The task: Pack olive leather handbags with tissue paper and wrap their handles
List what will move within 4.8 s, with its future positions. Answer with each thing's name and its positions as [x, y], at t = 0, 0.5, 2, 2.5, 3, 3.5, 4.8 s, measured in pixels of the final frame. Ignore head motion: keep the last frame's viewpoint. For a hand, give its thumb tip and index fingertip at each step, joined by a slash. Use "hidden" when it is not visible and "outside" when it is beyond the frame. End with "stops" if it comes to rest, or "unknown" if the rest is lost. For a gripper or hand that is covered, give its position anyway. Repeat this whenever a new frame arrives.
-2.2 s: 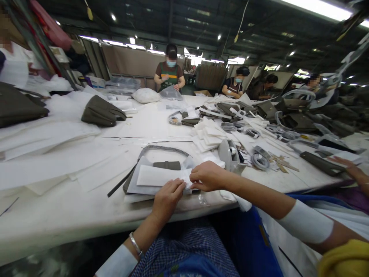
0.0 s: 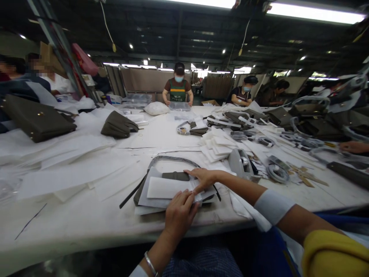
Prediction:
olive leather handbag with white padding: [171, 189] [171, 189] [175, 188] [177, 188] [175, 186] [172, 181] [174, 173]
left hand: [196, 203]/[196, 196] [194, 204]/[195, 197] [166, 206]/[176, 192] [161, 205]/[175, 191] [156, 202]/[168, 190] [157, 203]/[165, 189] [160, 193]/[168, 180]
right hand: [195, 197]/[185, 171] [194, 204]/[188, 182] [202, 205]/[191, 191] [203, 206]/[191, 195] [188, 203]/[177, 194] [181, 190]/[166, 188] [231, 173]/[228, 173]

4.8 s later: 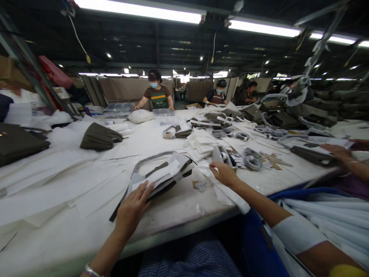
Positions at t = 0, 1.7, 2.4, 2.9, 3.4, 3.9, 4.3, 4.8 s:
olive leather handbag with white padding: [159, 175] [151, 163] [171, 175] [176, 191] [175, 191] [176, 190] [177, 188] [179, 188]
white tissue strip: [212, 174] [178, 206] [183, 238] [182, 228] [156, 177] [160, 171] [160, 193] [169, 198]
left hand: [146, 197]/[153, 183] [136, 189]/[134, 172] [161, 196]/[168, 184] [175, 209]/[183, 199] [177, 209]/[183, 198] [175, 210]/[181, 199] [174, 212]/[178, 199] [172, 216]/[173, 207]
right hand: [212, 167]/[210, 168] [158, 168]/[155, 163] [161, 226]/[156, 213] [164, 177]/[166, 174] [156, 172]/[157, 173] [153, 169]/[153, 165] [165, 188]/[158, 190] [179, 201]/[169, 204]

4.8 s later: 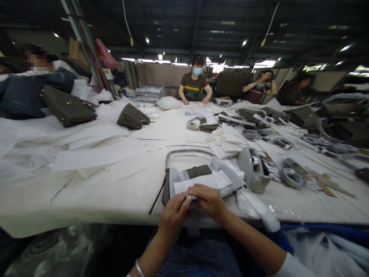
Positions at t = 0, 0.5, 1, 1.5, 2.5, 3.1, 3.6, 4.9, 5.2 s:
white tissue strip: [187, 189] [186, 186] [184, 184] [185, 185] [184, 184] [189, 206] [189, 202] [190, 216] [191, 214]
right hand: [197, 195]/[187, 194] [194, 200]/[189, 199] [181, 173]/[185, 178] [186, 187]/[181, 186] [193, 217]/[188, 217] [199, 224]/[190, 228] [198, 203]/[192, 199] [197, 221]/[188, 220] [199, 214]/[189, 215]

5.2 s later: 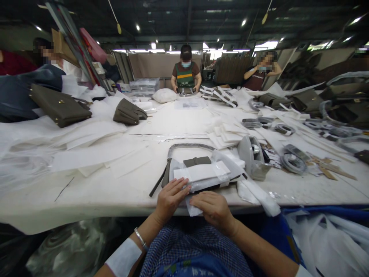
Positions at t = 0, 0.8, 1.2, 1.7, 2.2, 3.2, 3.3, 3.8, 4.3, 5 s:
olive leather handbag with white padding: [199, 171] [196, 170] [199, 170] [198, 172] [198, 172] [198, 171] [197, 172] [192, 173] [193, 175] [192, 171]
white tissue strip: [192, 204] [186, 180] [187, 178] [186, 177] [186, 177] [186, 178] [185, 178] [184, 180] [184, 182] [183, 177]
left hand: [186, 193]/[191, 188] [184, 191]/[188, 186] [182, 191]/[188, 184] [182, 192]/[189, 184] [183, 192]/[189, 185] [182, 192]/[188, 184] [182, 192]/[188, 184] [182, 191]/[187, 184] [181, 192]/[186, 185] [177, 196]/[188, 185]
right hand: [199, 204]/[190, 205] [186, 177]/[187, 178] [189, 172]/[188, 172] [266, 152]/[264, 156] [269, 149]/[264, 150] [269, 185]/[262, 184] [251, 185]/[249, 184] [190, 184]/[194, 180] [186, 183]/[186, 178] [182, 177]/[181, 168]

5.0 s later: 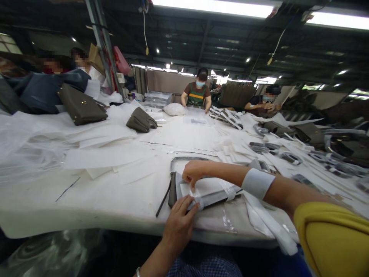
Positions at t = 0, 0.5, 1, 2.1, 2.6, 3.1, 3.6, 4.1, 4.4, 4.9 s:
olive leather handbag with white padding: [204, 189] [202, 188] [201, 189] [202, 180] [200, 179] [205, 185] [212, 196] [214, 200] [222, 195] [229, 190]
white tissue strip: [195, 195] [193, 191] [193, 192] [188, 189] [191, 194] [198, 199] [209, 209] [213, 214] [217, 211] [223, 208]
coiled strap in translucent wrap: [303, 182] [303, 182] [303, 182] [303, 182] [303, 182] [312, 185] [213, 165] [212, 151] [218, 151] [223, 151]
left hand: [187, 216]/[200, 205] [186, 216]/[201, 205] [186, 217]/[200, 204] [177, 177]/[163, 162] [178, 175]/[179, 174] unknown
right hand: [193, 194]/[192, 184] [190, 183]/[182, 172] [189, 187]/[182, 176] [231, 173]/[234, 159] [289, 170]/[285, 169] [313, 186]/[313, 188] [214, 180]/[212, 174] [207, 167]/[204, 159] [253, 181]/[246, 173] [300, 199]/[293, 193]

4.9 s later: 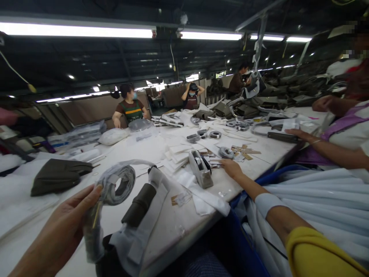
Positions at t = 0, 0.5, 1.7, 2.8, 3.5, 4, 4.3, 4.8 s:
olive leather handbag with white padding: [135, 219] [131, 224] [109, 251] [106, 263] [118, 260] [116, 261] [126, 255] [128, 243]
white tissue strip: [126, 248] [121, 254] outside outside outside outside outside [106, 273]
coiled strap in translucent wrap: [118, 183] [114, 187] [135, 178] [139, 182] [141, 181] [141, 184] [143, 182] [139, 182]
small cardboard strip: hidden [215, 156] [116, 196] [118, 203] [123, 198] [120, 202] [122, 201] [120, 199]
left hand: [104, 185]/[109, 182] [102, 191]/[108, 187] [113, 204]/[118, 181] [112, 211]/[118, 191] [115, 211]/[123, 194] [111, 215]/[119, 199] [119, 220]/[124, 195] [121, 205]/[123, 190]
right hand: [223, 165]/[219, 163] [221, 161]/[220, 162] [121, 186]/[125, 193] [120, 202]/[121, 204] [126, 201]/[131, 203] [120, 205]/[127, 204] [119, 207]/[129, 202] [121, 208]/[124, 206]

